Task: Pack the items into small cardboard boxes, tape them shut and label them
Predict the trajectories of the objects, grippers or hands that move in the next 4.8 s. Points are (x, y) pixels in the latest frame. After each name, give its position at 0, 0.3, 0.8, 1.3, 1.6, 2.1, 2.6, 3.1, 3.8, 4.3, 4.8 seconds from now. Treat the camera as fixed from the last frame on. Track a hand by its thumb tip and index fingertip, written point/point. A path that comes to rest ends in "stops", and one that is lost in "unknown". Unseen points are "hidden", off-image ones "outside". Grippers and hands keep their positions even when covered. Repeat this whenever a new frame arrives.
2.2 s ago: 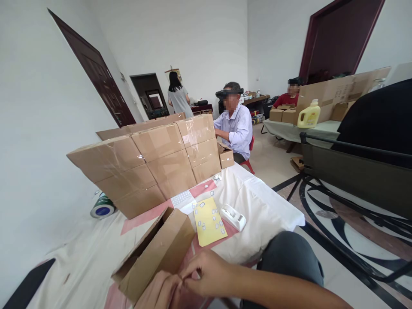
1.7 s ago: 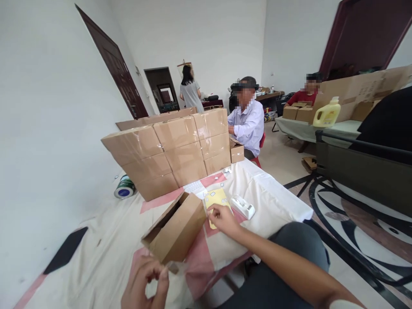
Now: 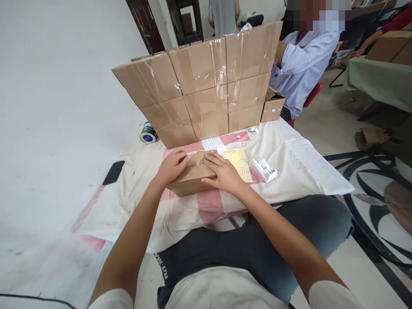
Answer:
strip of clear tape: (191, 160) (192, 161) (184, 162) (186, 163) (189, 161) (179, 165) stops
small white label sticker: hidden hidden hidden hidden hidden hidden hidden (224, 153) (221, 157) (219, 160) (219, 161)
left hand: (190, 157)/(187, 165) (190, 161)/(187, 164) (178, 157)/(179, 152) (190, 179)/(188, 169) (192, 178)/(190, 161) (183, 181)/(179, 166) (183, 180)/(179, 167) (183, 179)/(178, 170) (184, 180)/(179, 173) stops
right hand: (203, 180)/(201, 162) (202, 180)/(201, 162) (202, 180)/(202, 162) (202, 179)/(202, 162) (202, 178)/(202, 163) (242, 146)/(237, 146) (226, 155)/(223, 155) (229, 158)/(223, 157) (226, 167)/(226, 164) (220, 166)/(218, 164) (221, 167)/(219, 164)

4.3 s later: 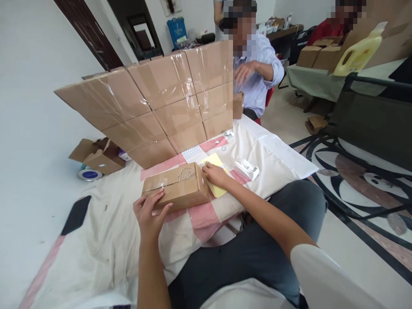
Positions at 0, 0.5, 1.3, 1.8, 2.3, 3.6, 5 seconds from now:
small white label sticker: (203, 169) (204, 170) hidden hidden hidden (207, 173) (204, 179)

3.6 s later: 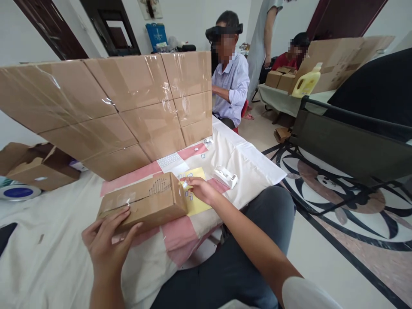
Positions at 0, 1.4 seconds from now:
right hand: (188, 184)/(187, 186) (183, 192)/(182, 192)

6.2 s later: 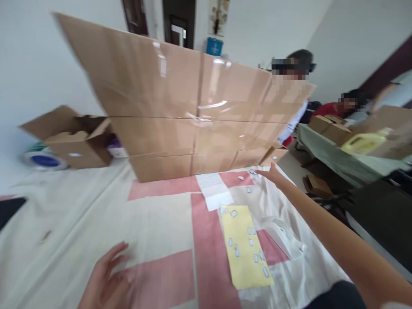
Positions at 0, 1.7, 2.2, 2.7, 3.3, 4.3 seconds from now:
long small cardboard box: (77, 142) outside outside outside outside outside
green bottle: (44, 158) hidden outside outside outside outside
right hand: (252, 170)/(261, 161) (259, 272)/(262, 287) (265, 290)/(268, 278) (259, 270)/(262, 264) (262, 269)/(261, 266) (261, 270)/(258, 265)

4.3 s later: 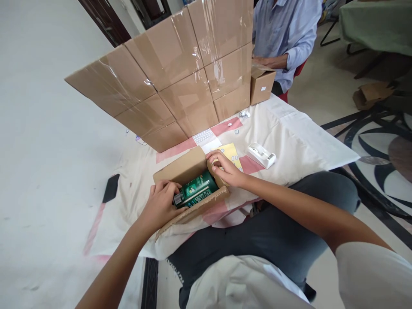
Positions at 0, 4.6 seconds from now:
long small cardboard box: (190, 191) (177, 180)
left hand: (184, 204)/(177, 197) (190, 190)/(195, 177)
right hand: (212, 167)/(211, 165) (260, 148)/(264, 154)

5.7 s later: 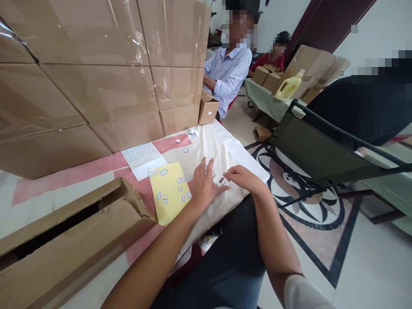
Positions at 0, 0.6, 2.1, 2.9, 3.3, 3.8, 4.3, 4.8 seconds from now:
long small cardboard box: (71, 249) (71, 249) (71, 249) (73, 239) (73, 238) (69, 242) (81, 242) (87, 240)
strip of clear tape: (223, 179) (224, 183) outside (69, 229) (73, 227) (69, 230) stops
left hand: (229, 185)/(212, 159) (226, 183)/(213, 160) outside (78, 232)/(68, 222) (87, 242)/(75, 197) (77, 214)/(68, 213) stops
right hand: (223, 175)/(230, 182) (223, 182)/(230, 190) (134, 245)/(160, 245) (90, 233)/(72, 203) (84, 235)/(73, 204) (97, 218)/(81, 206) (166, 171)/(162, 169) (147, 175)/(150, 172)

